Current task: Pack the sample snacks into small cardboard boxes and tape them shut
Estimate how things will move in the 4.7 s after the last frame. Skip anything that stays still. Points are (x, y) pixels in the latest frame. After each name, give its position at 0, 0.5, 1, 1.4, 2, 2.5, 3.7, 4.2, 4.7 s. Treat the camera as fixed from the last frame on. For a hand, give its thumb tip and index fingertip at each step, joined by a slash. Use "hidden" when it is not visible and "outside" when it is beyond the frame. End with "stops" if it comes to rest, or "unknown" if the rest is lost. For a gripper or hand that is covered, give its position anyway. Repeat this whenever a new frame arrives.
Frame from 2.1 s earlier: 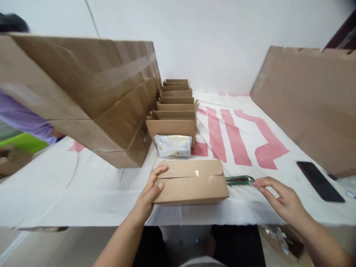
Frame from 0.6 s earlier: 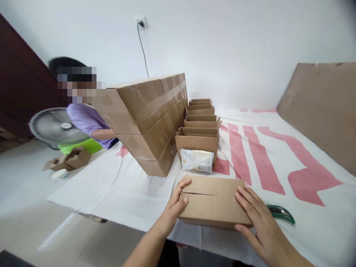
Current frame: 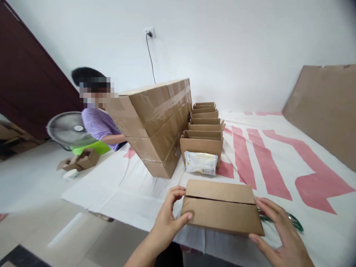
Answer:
small cardboard box: (221, 208) (224, 220) (224, 227) (224, 226) (221, 212) (228, 215) (224, 204) (225, 210) (218, 209)
yellow snack box: hidden (225, 224) (225, 224) (225, 224) (225, 224) (225, 224) (225, 224) (235, 218) (229, 216)
left hand: (190, 211)/(185, 193) (186, 225)/(190, 217) outside/(204, 264) (201, 253)/(205, 252) (188, 224)/(189, 224) (186, 220)/(195, 222) (192, 217)/(198, 221) (216, 222)/(219, 209) (206, 215)/(215, 197)
right hand: (254, 229)/(257, 203) (256, 248)/(254, 235) outside (250, 264)/(245, 264) outside/(245, 244) (278, 242)/(271, 220) (248, 227)/(244, 187) (245, 232)/(239, 195) (243, 230)/(237, 199)

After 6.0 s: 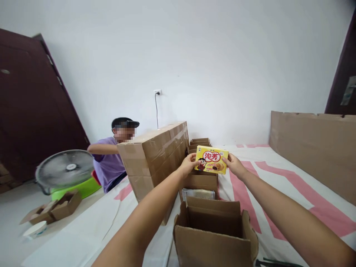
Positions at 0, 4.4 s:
yellow snack box: (211, 160) (195, 260)
left hand: (204, 161)/(200, 155) (164, 245)/(162, 236)
right hand: (219, 157)/(221, 155) (210, 201)/(214, 177)

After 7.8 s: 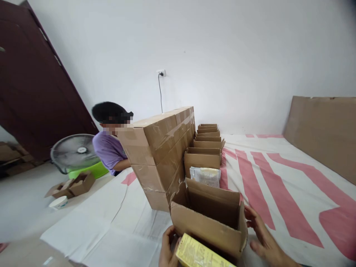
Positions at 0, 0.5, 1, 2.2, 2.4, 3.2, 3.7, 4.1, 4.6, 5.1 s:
small cardboard box: (209, 219) (206, 209) (199, 188) (195, 184) (195, 184) (201, 180) stops
yellow snack box: (201, 255) (204, 255) (204, 254) (194, 213) (195, 212) (198, 210) (200, 209) (202, 204) stops
left hand: (181, 238)/(175, 228) (174, 234)/(176, 225) (170, 246)/(176, 223) (189, 218)/(180, 205) (189, 217)/(180, 206) unknown
right hand: (251, 243)/(243, 207) (225, 238)/(233, 194) (211, 210)/(218, 187) unknown

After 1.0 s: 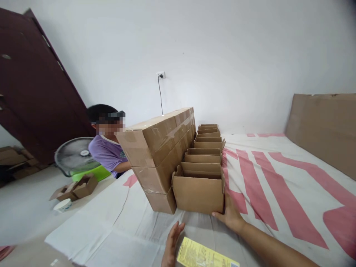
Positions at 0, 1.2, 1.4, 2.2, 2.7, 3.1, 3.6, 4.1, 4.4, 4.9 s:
small cardboard box: (199, 189) (196, 185) (195, 185) (201, 181) stops
yellow snack box: (206, 256) (195, 214) (196, 214) (199, 211) (200, 210) (203, 205) stops
small taped cardboard box: hidden hidden hidden (135, 230) (135, 230) (135, 230) (135, 230) (135, 230) (146, 238) outside
left hand: (171, 248)/(177, 224) (190, 219)/(181, 206) (190, 218)/(181, 207) unknown

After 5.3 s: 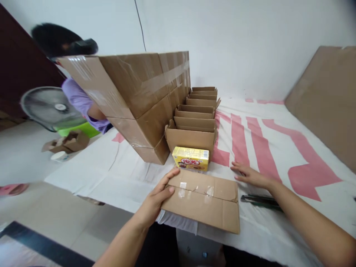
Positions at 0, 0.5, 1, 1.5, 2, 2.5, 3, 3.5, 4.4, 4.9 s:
green utility knife: (261, 202) (269, 193) (210, 182) (221, 184) (248, 183) (263, 196) (273, 203) hidden hidden (271, 200)
small taped cardboard box: (201, 199) (223, 201) (220, 203) (220, 203) (222, 201) (223, 200) (224, 200) (224, 202) (224, 203) (223, 200)
left hand: (174, 185)/(178, 171) (190, 192)/(194, 174) (191, 193)/(194, 173) (192, 193)/(195, 174) (191, 193)/(194, 174) (191, 192)/(195, 174) (192, 192)/(195, 174) (191, 192)/(195, 174) (192, 194)/(196, 175) (196, 206)/(191, 191)
right hand: (234, 177)/(230, 168) (267, 195)/(263, 186) (216, 185)/(204, 180) (216, 191)/(205, 184) (232, 194)/(224, 191) (283, 197)/(258, 192) (276, 205)/(264, 198) (213, 192)/(196, 190) (210, 196)/(207, 201) (286, 204)/(284, 202)

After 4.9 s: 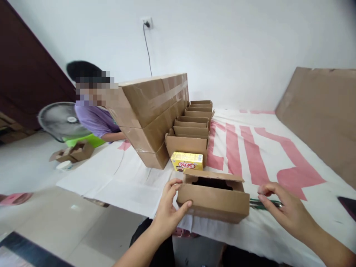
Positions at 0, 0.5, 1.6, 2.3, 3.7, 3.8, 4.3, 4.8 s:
small taped cardboard box: (214, 197) (230, 206) (240, 215) (233, 205) (239, 219) (237, 217) (223, 204) (224, 216)
blue and white cartoon snack bag: hidden (255, 225) (255, 225) (229, 208) (227, 213) (230, 212) (263, 194) (261, 201)
left hand: (189, 198)/(185, 187) (187, 231)/(213, 228) (203, 225)/(213, 227) (213, 229)/(208, 226) (213, 244)/(208, 240) (211, 242)/(206, 239) (197, 224)/(189, 222) (221, 178)/(221, 184)
right hand: (261, 195)/(261, 194) (273, 217)/(260, 218) (296, 224)/(301, 238) (257, 220)/(258, 222) (250, 210)/(243, 212) (254, 208)/(247, 212) (290, 185)/(286, 190) (279, 202)/(268, 198)

